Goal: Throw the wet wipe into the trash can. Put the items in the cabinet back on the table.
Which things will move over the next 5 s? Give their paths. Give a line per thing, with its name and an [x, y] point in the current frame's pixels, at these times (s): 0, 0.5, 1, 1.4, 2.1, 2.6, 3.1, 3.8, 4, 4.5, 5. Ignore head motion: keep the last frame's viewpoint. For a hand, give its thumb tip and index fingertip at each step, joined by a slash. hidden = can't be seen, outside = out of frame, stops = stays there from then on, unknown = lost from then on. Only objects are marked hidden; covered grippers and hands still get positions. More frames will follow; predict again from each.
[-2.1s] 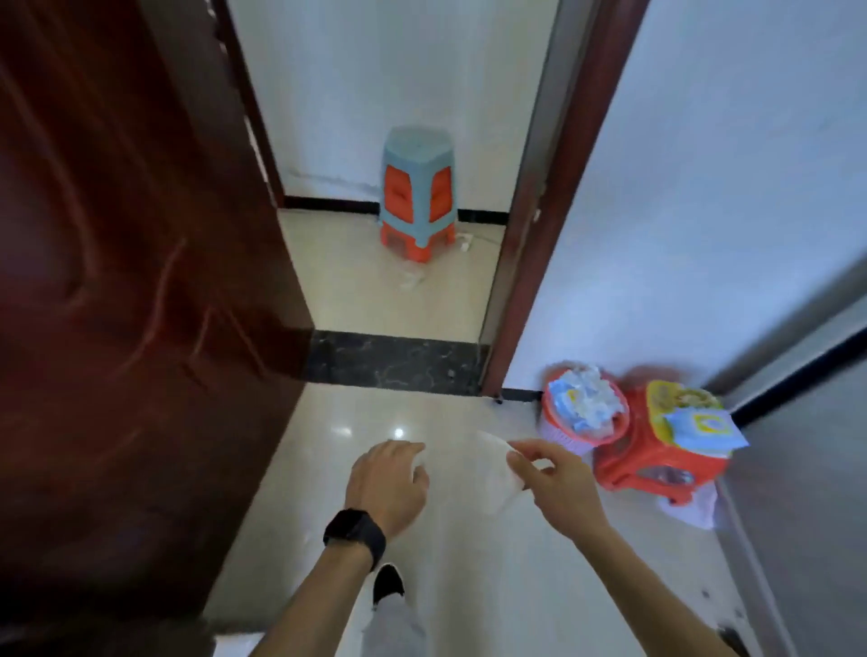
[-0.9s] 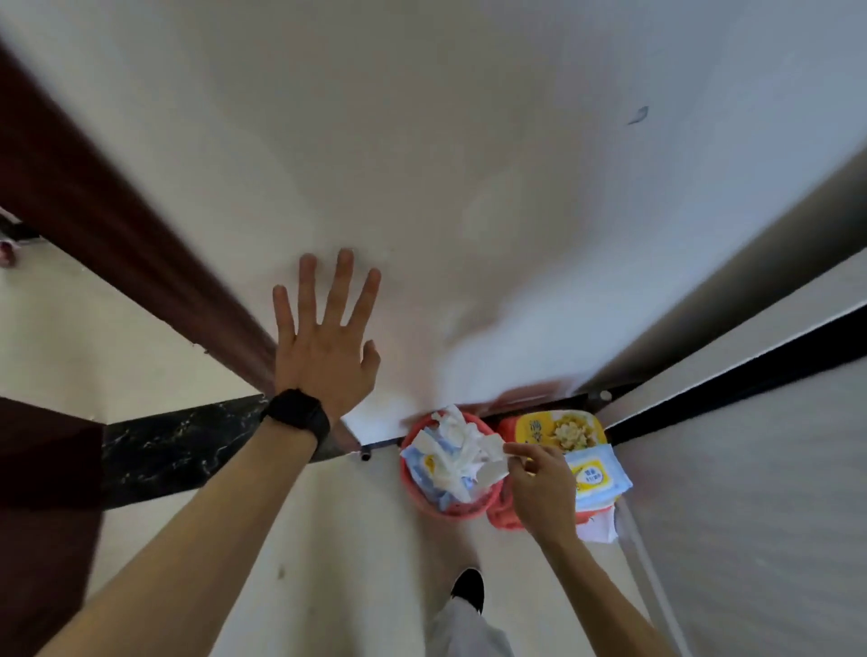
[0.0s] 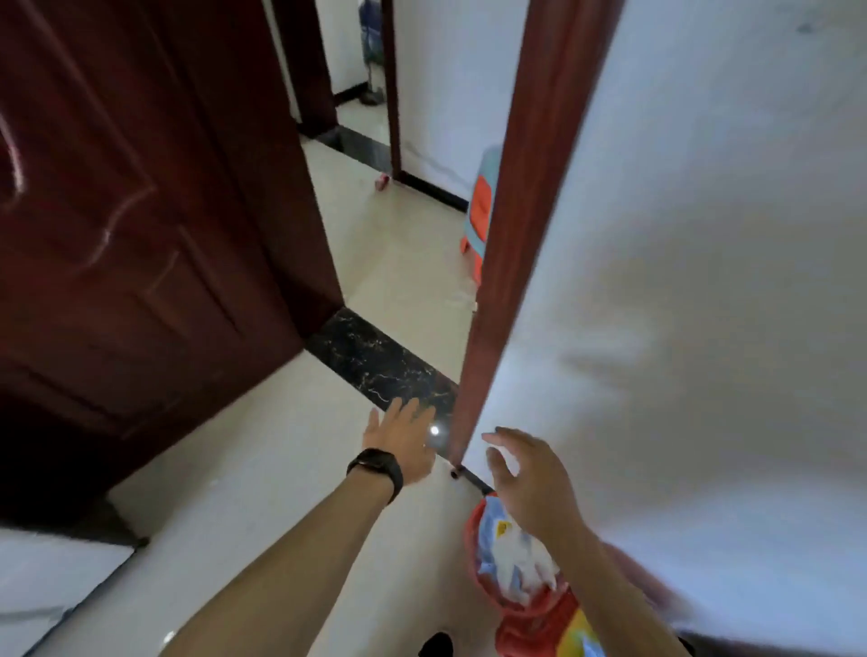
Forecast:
left hand: [427, 442]/[427, 399] outside unknown
right hand: [491, 452]/[480, 439] outside unknown

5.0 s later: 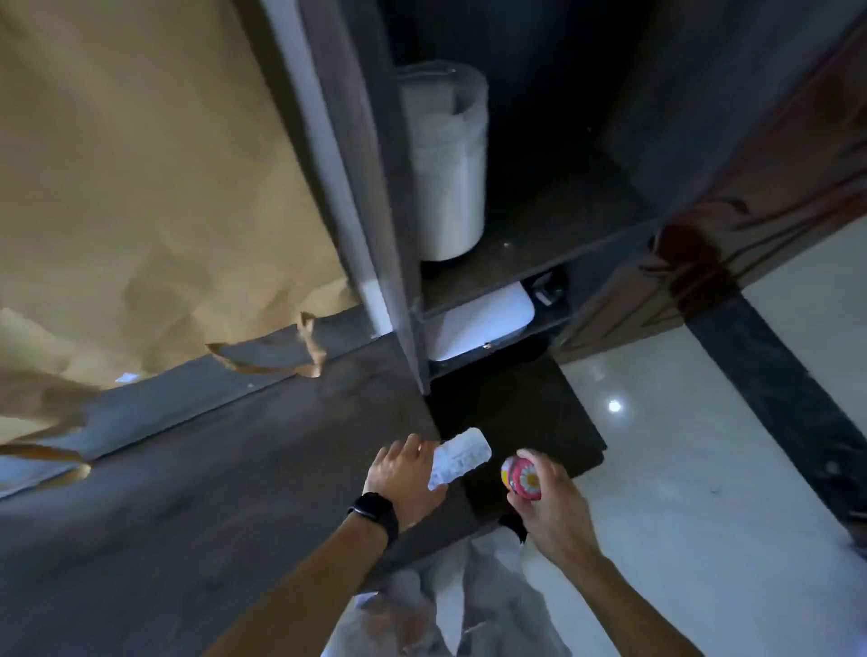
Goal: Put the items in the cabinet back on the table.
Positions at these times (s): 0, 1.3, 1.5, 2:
small pink jar with daisy lid: [522, 477] [543, 463] stops
clear plastic compartment case: [457, 458] [520, 418] [518, 428] [518, 428]
white lidded box with gold clasp: [478, 320] [478, 320] [478, 320] [493, 334]
left hand: [444, 475]/[438, 444] [510, 418]/[481, 398] [472, 354]/[447, 375] [472, 352]/[460, 369]
right hand: [507, 497]/[519, 453] [542, 393]/[554, 360] [535, 319]/[546, 307] [539, 356]/[549, 344]

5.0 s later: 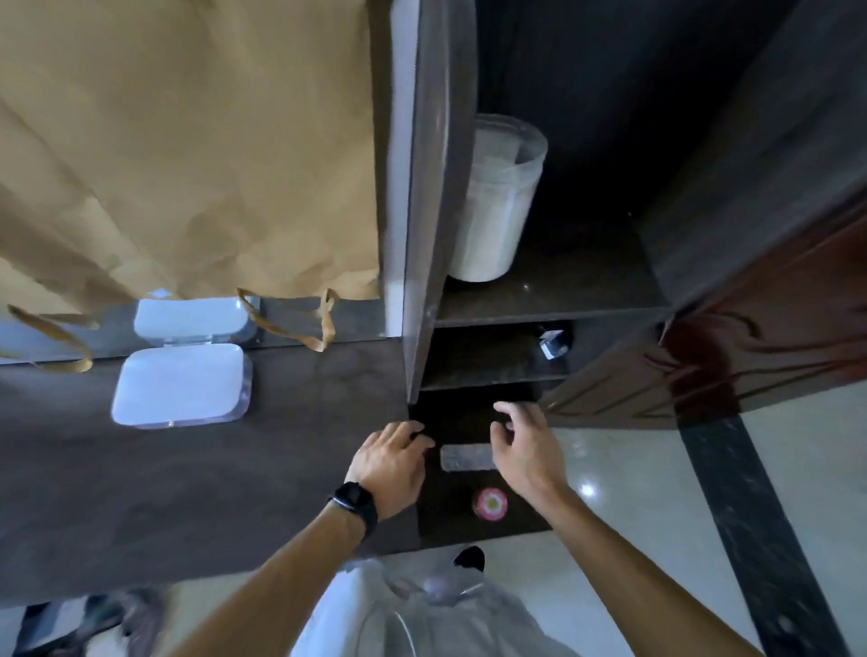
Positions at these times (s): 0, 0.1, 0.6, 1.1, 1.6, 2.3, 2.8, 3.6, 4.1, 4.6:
small clear bottle with black cap: [553, 344] [553, 344] [561, 367] [639, 487] [642, 516] [401, 460] [358, 451] [349, 436] [374, 347] [367, 345]
dark bottle with round cap: hidden hidden [558, 328] [555, 327] [563, 381] [310, 472] [275, 473] [283, 445] [338, 349] [336, 353]
left hand: [416, 472]/[427, 449] [466, 455]/[477, 422] [506, 430]/[501, 371] [561, 349]/[526, 310] [576, 399]/[549, 362] [333, 494]/[310, 456] [287, 496]/[280, 445] [291, 517]/[289, 459] [342, 399]/[344, 354] [339, 398]/[343, 356]
right hand: [493, 425]/[496, 404] [527, 402]/[539, 371] [551, 385]/[551, 359] [637, 489]/[643, 471] [635, 518]/[641, 501] [383, 468]/[396, 451] [332, 458]/[360, 434] [337, 488]/[348, 441] [363, 393]/[367, 349] [377, 383]/[358, 353]

